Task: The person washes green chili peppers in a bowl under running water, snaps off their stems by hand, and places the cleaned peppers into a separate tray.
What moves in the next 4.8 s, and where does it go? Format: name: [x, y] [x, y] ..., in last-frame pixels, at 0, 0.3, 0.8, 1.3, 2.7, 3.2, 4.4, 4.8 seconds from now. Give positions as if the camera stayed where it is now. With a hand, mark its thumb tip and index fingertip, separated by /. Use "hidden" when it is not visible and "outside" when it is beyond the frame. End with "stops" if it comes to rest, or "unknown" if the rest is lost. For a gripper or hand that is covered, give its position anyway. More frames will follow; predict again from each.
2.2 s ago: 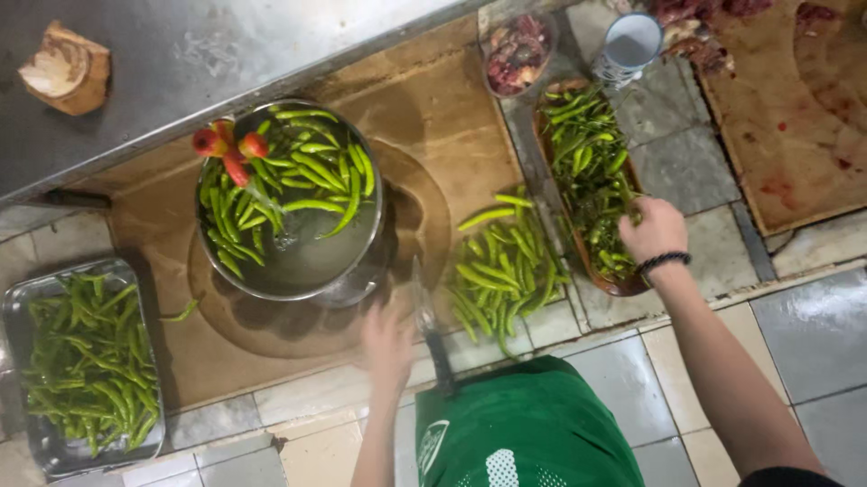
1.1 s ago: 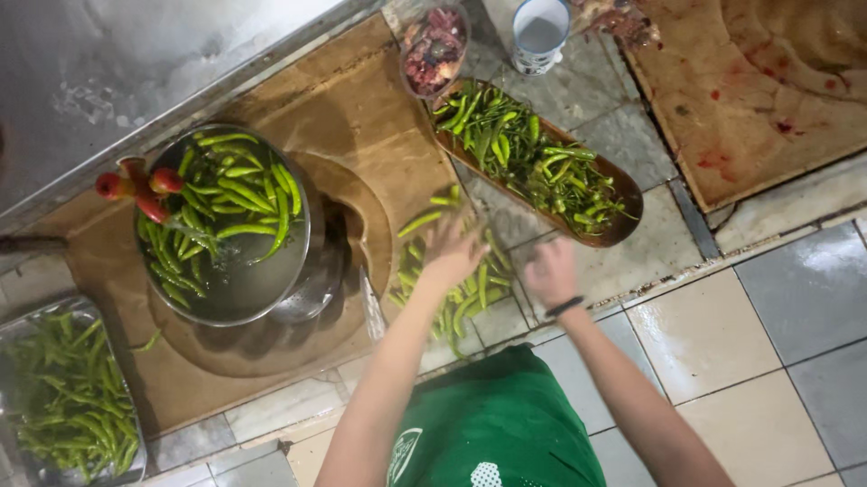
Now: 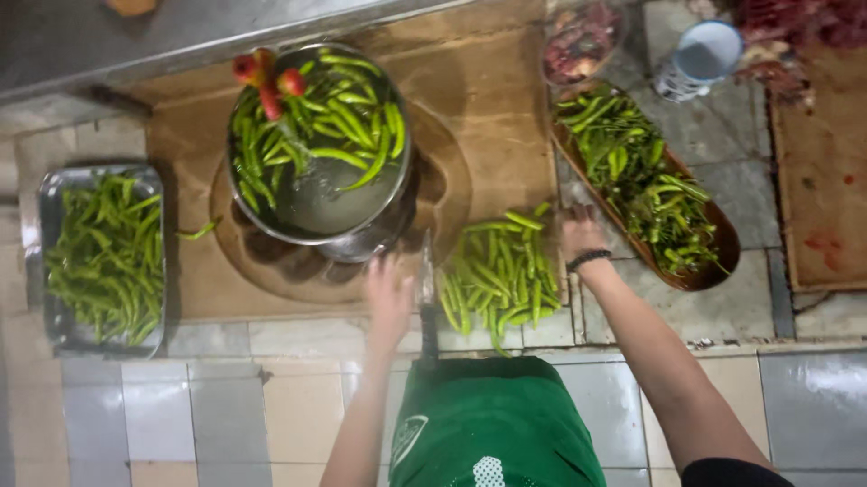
curved green chili: [199, 231] [199, 231] [181, 258] hidden hidden hidden hidden hidden
handful of green chilies: hidden hidden hidden hidden [351, 215] [346, 209] [315, 224] [344, 232]
left hand: [412, 281]/[392, 256] [326, 354]/[305, 337] [249, 270]/[243, 258] [191, 273]/[177, 258] [339, 222]/[348, 209] [338, 218]/[345, 207] [306, 230]/[307, 218] [325, 239]/[335, 216]
right hand: [561, 231]/[563, 220] [638, 216]/[637, 209] [451, 307]/[447, 292] [353, 209]/[364, 201] [589, 214]/[590, 206] [352, 202]/[356, 198] [342, 215]/[343, 215] [368, 216]/[367, 219]

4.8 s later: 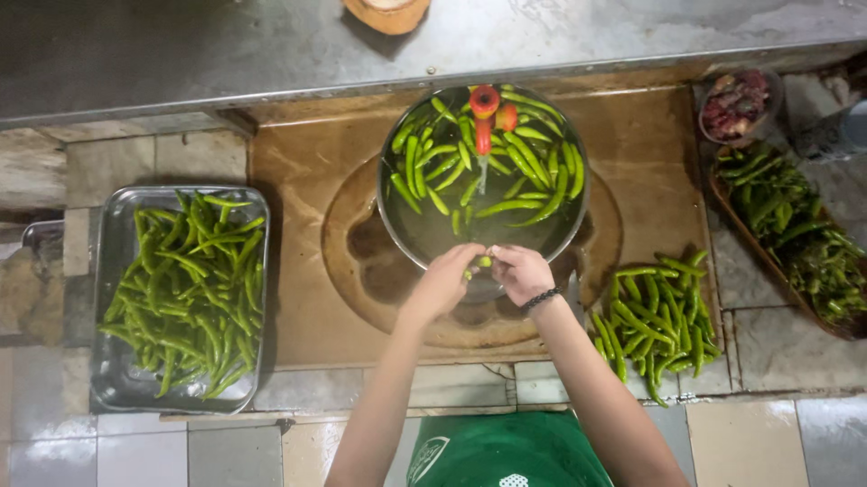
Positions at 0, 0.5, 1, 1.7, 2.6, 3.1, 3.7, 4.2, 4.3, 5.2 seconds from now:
black-handled knife: [574, 300] [574, 300] [574, 300] [574, 300] [580, 334] [575, 368] [816, 346] [835, 338] [820, 336] [809, 305]
handful of green chilies: [478, 264] [453, 231] [477, 252] [460, 243] [458, 247] [454, 266] [655, 309] [704, 299] [697, 294] [588, 312]
left hand: [467, 271]/[478, 248] [465, 234]/[449, 232] [490, 252]/[490, 255] [475, 246]/[463, 243] [452, 247]/[469, 257] [469, 266]/[458, 258] [667, 313]/[659, 306] [728, 311]/[718, 311] [725, 304]/[712, 301] [565, 284]/[609, 286]
right hand: [498, 248]/[495, 251] [496, 238]/[493, 231] [507, 233]/[503, 231] [554, 243]/[546, 234] [563, 342]/[580, 326] [563, 371]/[573, 354] [691, 340]/[698, 324] [750, 322]/[742, 327] [747, 320]/[738, 328] [756, 300]/[771, 307]

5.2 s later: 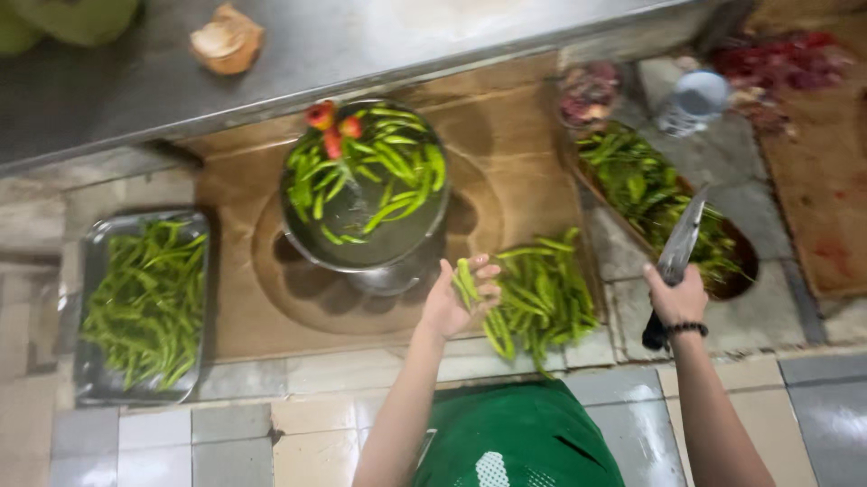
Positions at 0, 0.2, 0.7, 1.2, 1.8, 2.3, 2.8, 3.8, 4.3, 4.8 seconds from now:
black-handled knife: [675, 265] [603, 279] [490, 321] [479, 330] hidden hidden hidden [427, 323] stops
handful of green chilies: [466, 283] [431, 282] [191, 303] hidden hidden hidden hidden hidden hidden hidden
small bunch of green chilies: hidden hidden hidden [373, 231] [366, 236] [368, 238] [372, 260] hidden hidden hidden
slim green chili: hidden hidden hidden [198, 268] [198, 268] [198, 268] [198, 268] [242, 302] hidden hidden
left hand: [442, 258]/[484, 259] [390, 264]/[440, 255] [208, 299]/[201, 295] [362, 236]/[373, 222] [358, 242]/[357, 234] [367, 238]/[378, 237] [365, 266]/[369, 252] [282, 307]/[267, 291] [222, 312]/[215, 303] [145, 334]/[133, 327]
right hand: [647, 269]/[670, 276] [579, 287]/[597, 289] [475, 325]/[489, 328] [471, 345]/[485, 333] [387, 239]/[382, 243] [370, 259]/[371, 266] [378, 256]/[380, 265] [423, 224]/[422, 229] [619, 173]/[626, 171] [508, 254]/[521, 230]

